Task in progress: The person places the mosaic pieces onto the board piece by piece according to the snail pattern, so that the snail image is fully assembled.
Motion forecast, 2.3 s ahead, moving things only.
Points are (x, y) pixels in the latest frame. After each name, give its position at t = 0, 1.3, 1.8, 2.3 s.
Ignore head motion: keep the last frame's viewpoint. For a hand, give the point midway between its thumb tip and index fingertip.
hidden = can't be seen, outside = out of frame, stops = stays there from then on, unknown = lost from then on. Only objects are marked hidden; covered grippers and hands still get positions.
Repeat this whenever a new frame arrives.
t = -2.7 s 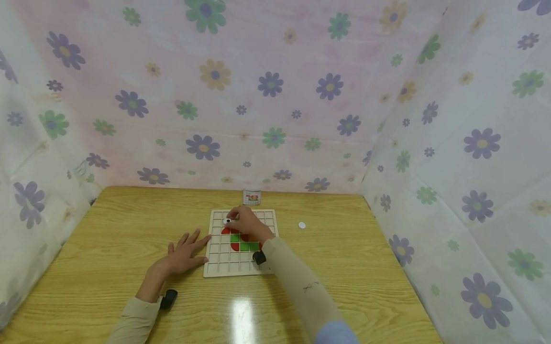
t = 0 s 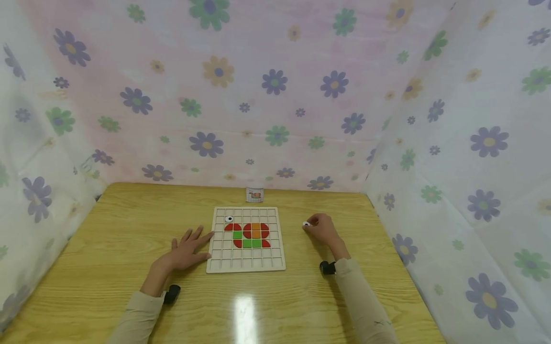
white round eye piece with black pupil: (307, 224) (241, 220) stops
right hand: (311, 226) (243, 222) stops

